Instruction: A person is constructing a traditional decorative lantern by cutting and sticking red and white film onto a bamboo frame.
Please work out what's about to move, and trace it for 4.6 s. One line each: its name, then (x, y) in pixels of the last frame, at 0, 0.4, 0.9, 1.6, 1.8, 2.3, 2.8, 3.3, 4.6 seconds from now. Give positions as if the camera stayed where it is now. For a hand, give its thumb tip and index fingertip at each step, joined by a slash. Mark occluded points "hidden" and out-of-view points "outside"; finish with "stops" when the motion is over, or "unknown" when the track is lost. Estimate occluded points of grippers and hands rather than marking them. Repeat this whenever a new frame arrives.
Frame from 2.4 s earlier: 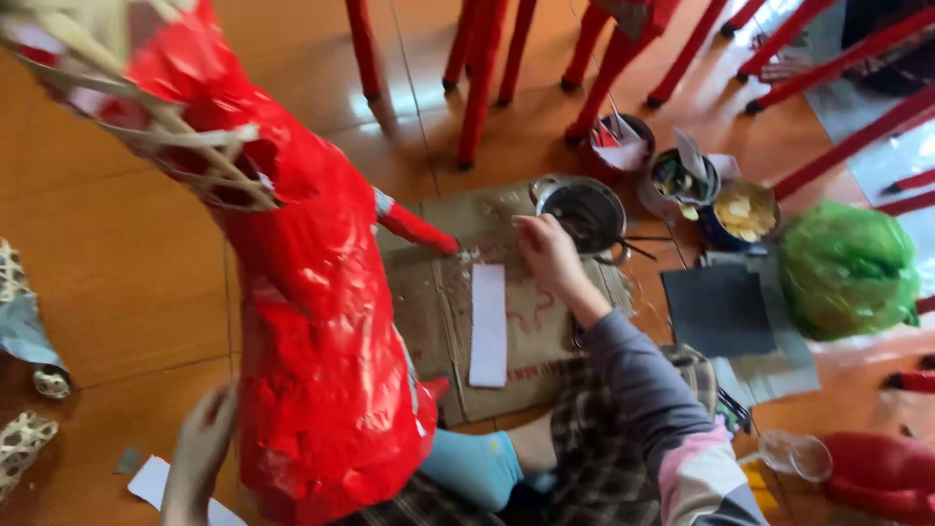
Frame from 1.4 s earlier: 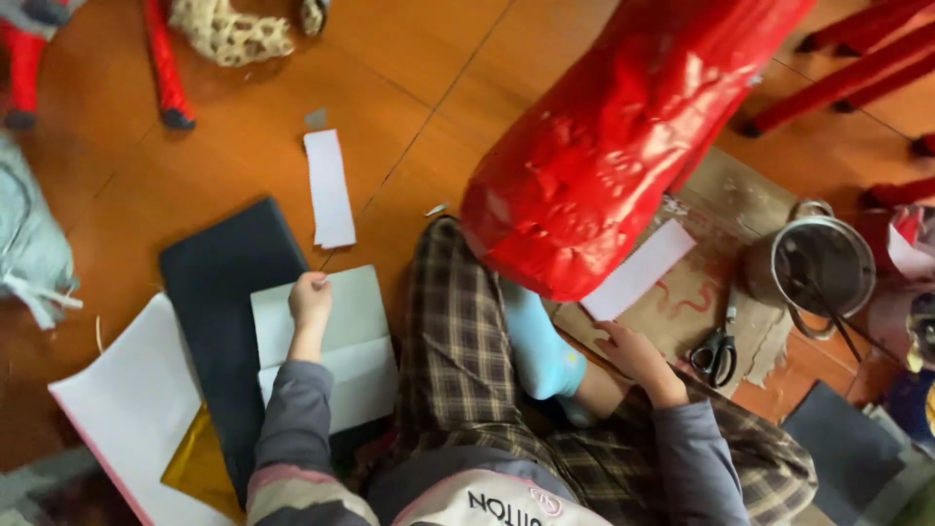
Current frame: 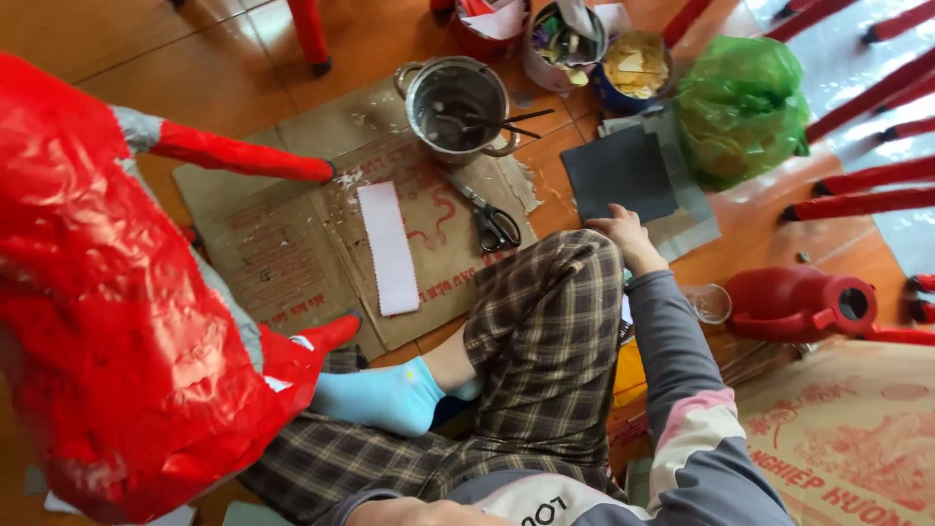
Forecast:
stack of red-and-white paper strips: (164, 517) (164, 517) (164, 517) (164, 517) (109, 507) outside (398, 383) (387, 387) (358, 402)
right hand: (598, 227)/(593, 220) (628, 203)/(634, 190) (449, 289)/(432, 267) (487, 286)/(479, 271) (486, 286)/(479, 271) (419, 344)/(422, 333) (409, 466)/(378, 440) (421, 388)/(402, 381) (370, 367)/(368, 362)

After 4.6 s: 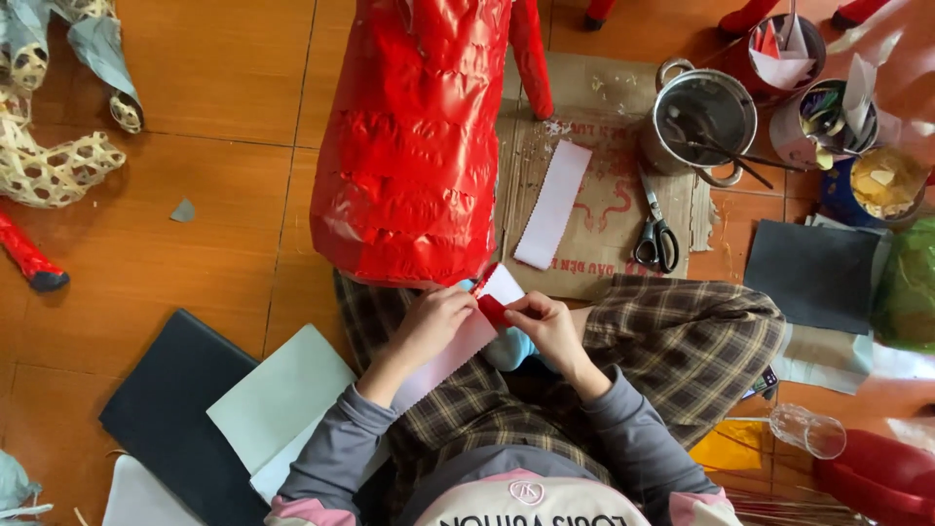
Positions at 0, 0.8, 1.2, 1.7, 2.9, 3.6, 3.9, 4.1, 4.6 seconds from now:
stack of red-and-white paper strips: (459, 339) (456, 341) (466, 347) (507, 344) (567, 334) (580, 348) (579, 336) (579, 341) (544, 297)
left hand: (470, 311)/(475, 310) (466, 318)/(472, 306) (488, 325)/(491, 318) (541, 315)/(547, 295) (574, 259)/(606, 255) (583, 292)/(621, 279) (564, 293)/(626, 277) (613, 312)/(633, 275) (566, 249)/(584, 231)
right hand: (504, 316)/(505, 311) (505, 318)/(504, 314) (511, 320)/(510, 316) (560, 328)/(557, 320) (589, 469)/(584, 467) (619, 315)/(613, 312) (621, 301)/(622, 300) (617, 297)/(618, 293) (599, 310)/(598, 269)

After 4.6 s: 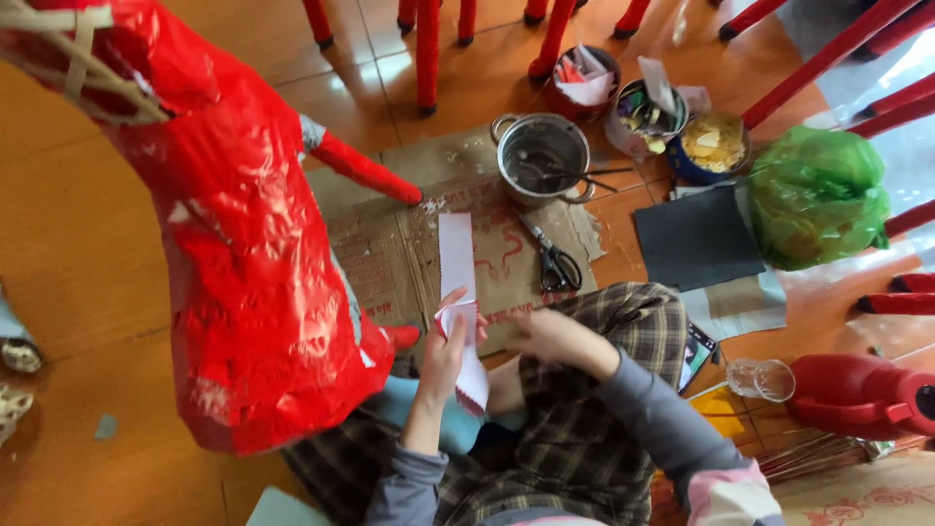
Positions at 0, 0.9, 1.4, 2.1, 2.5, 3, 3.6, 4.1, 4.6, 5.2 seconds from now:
stack of red-and-white paper strips: (466, 355) (467, 316) (464, 295) (477, 315) (483, 321) (475, 348) (478, 333) (470, 307) (470, 310) (476, 326)
black-handled scissors: (551, 256) (539, 318) (515, 403) (516, 401) (512, 389) (541, 329) (466, 418) (500, 412) (508, 410) (513, 393)
left hand: (453, 313)/(465, 290) (467, 299)/(471, 273) (471, 315)/(456, 269) (474, 317)/(459, 283) (484, 322)/(470, 289) (501, 344)/(501, 315) (457, 336)/(481, 325) (471, 325)/(465, 298) (471, 331)/(454, 292) (472, 336)/(461, 304)
right hand: (513, 350)/(502, 313) (526, 357)/(523, 290) (530, 461)/(499, 395) (531, 430)/(496, 388) (518, 402)/(490, 383) (510, 364)/(527, 314) (495, 404)/(470, 384) (495, 473)/(482, 404) (524, 437)/(487, 404) (522, 385)/(488, 378)

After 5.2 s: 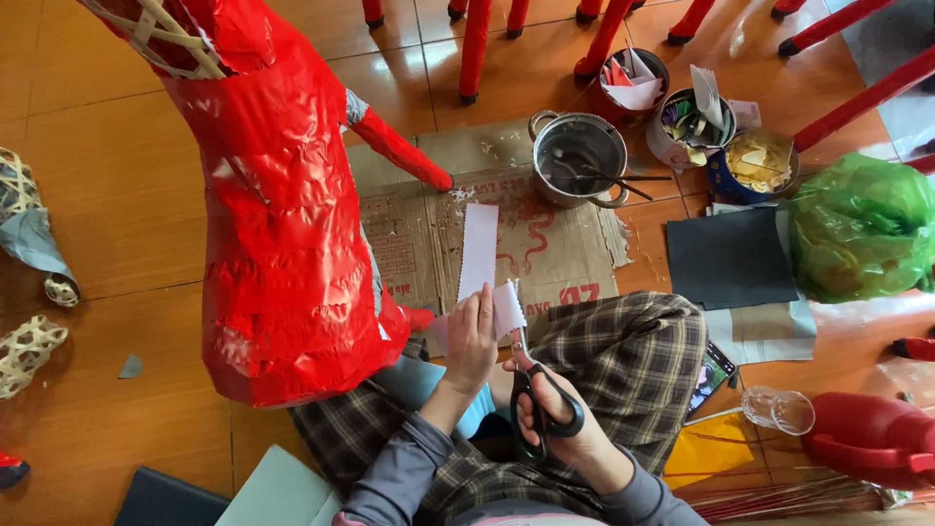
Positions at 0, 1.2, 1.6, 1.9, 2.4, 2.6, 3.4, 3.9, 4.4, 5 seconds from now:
stack of red-and-white paper strips: (500, 310) (543, 275) stops
short red-and-white paper piece: hidden hidden hidden (502, 269) (478, 262) stops
black-handled scissors: (532, 377) (599, 242) stops
thin dark glue brush: (625, 177) (625, 177) (634, 177) (605, 174) (559, 199) (561, 186) (502, 235) (510, 281) (529, 277) (515, 245)
left hand: (495, 320)/(488, 286) (527, 307)/(525, 299) (513, 303)/(505, 289) (498, 290)/(496, 287) (478, 294)/(466, 275) (482, 302)/(480, 286) (470, 301)/(475, 287) (464, 305)/(468, 284) (468, 314)/(476, 296) (507, 331)/(490, 303)
right hand: (541, 370)/(507, 361) (563, 229)/(557, 222) (633, 183)/(635, 174) (635, 205)/(622, 195) (578, 231)/(573, 234) (586, 214)/(577, 221) (533, 248)/(524, 244) (545, 275)/(538, 276) (568, 274)/(562, 276) (552, 259)/(549, 261)

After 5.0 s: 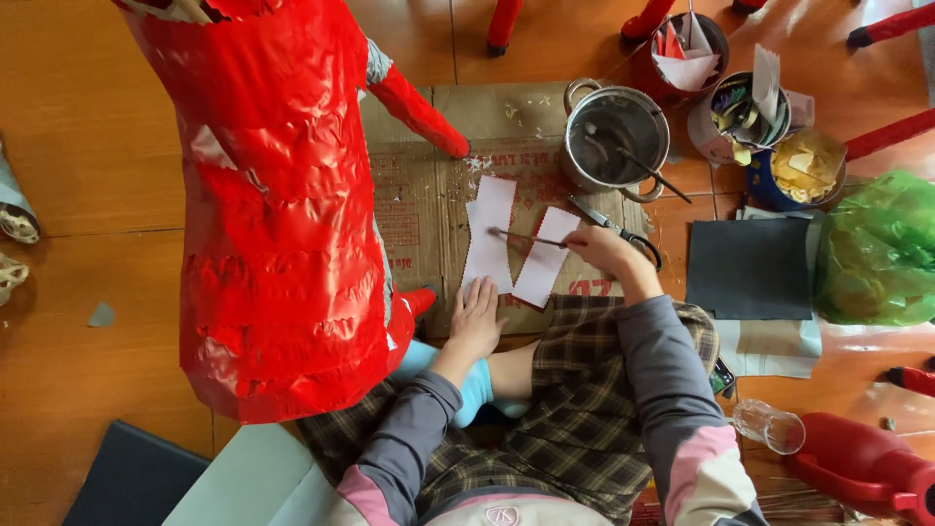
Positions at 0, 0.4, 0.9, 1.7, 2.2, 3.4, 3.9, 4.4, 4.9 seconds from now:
red paper-covered bamboo horse: (280, 197) (280, 197) (280, 197) (280, 197) (280, 197) (280, 197) (326, 212) (323, 215) (306, 223)
short red-and-white paper piece: (488, 247) (487, 249) (487, 247) (489, 253) (513, 249) (172, 92) (238, 40) (259, 58) (244, 68)
thin dark glue brush: (535, 240) (515, 224) (531, 219) (597, 211) (678, 203) stops
left hand: (508, 319)/(494, 287) (509, 323)/(494, 286) (511, 322)/(494, 286) (493, 303)/(494, 288) (488, 274)/(495, 273) outside/(124, 36) outside outside outside
right hand: (569, 252)/(563, 253) (541, 234)/(536, 234) (561, 231)/(556, 234) (609, 207)/(592, 210) (528, 234)/(530, 220) outside/(324, 39) outside/(353, 18) outside/(360, 18) outside

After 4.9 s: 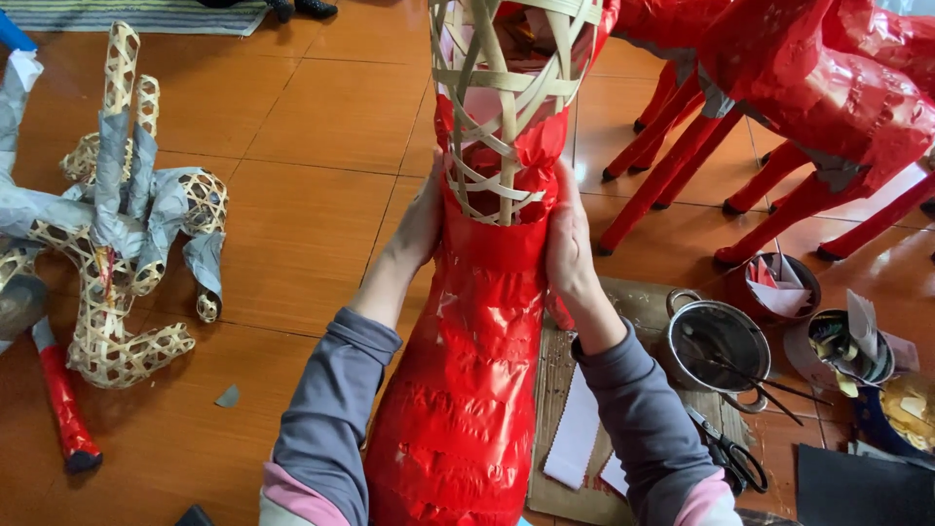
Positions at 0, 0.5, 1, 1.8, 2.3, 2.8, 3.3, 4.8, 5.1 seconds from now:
red paper-covered bamboo horse: (475, 343) (469, 341) (476, 331) (482, 326) (449, 312) stops
stack of red-and-white paper strips: (614, 473) (614, 473) (614, 473) (614, 473) (614, 473) (614, 473) (660, 424) (626, 405) (626, 405)
short red-and-white paper piece: (494, 245) (487, 244) (497, 238) (497, 235) (474, 203) stops
thin dark glue brush: (777, 386) (777, 386) (777, 386) (777, 386) (777, 386) (797, 361) (790, 348) (655, 376) (637, 406)
left hand: (429, 143)/(467, 150) (431, 138)/(466, 137) (439, 157)/(459, 160) (425, 188)/(440, 169) (388, 484)/(392, 476) (624, 450)/(613, 432) (606, 448)/(599, 438) (559, 419)/(565, 406) (547, 416)/(565, 404)
right hand: (571, 204)/(547, 144) (557, 196)/(540, 153) (563, 239)/(567, 180) (560, 263)/(563, 200) (695, 354)/(706, 342) (742, 369)/(740, 358) (751, 387)/(741, 364) (655, 392)/(645, 383) (651, 417)/(636, 414)

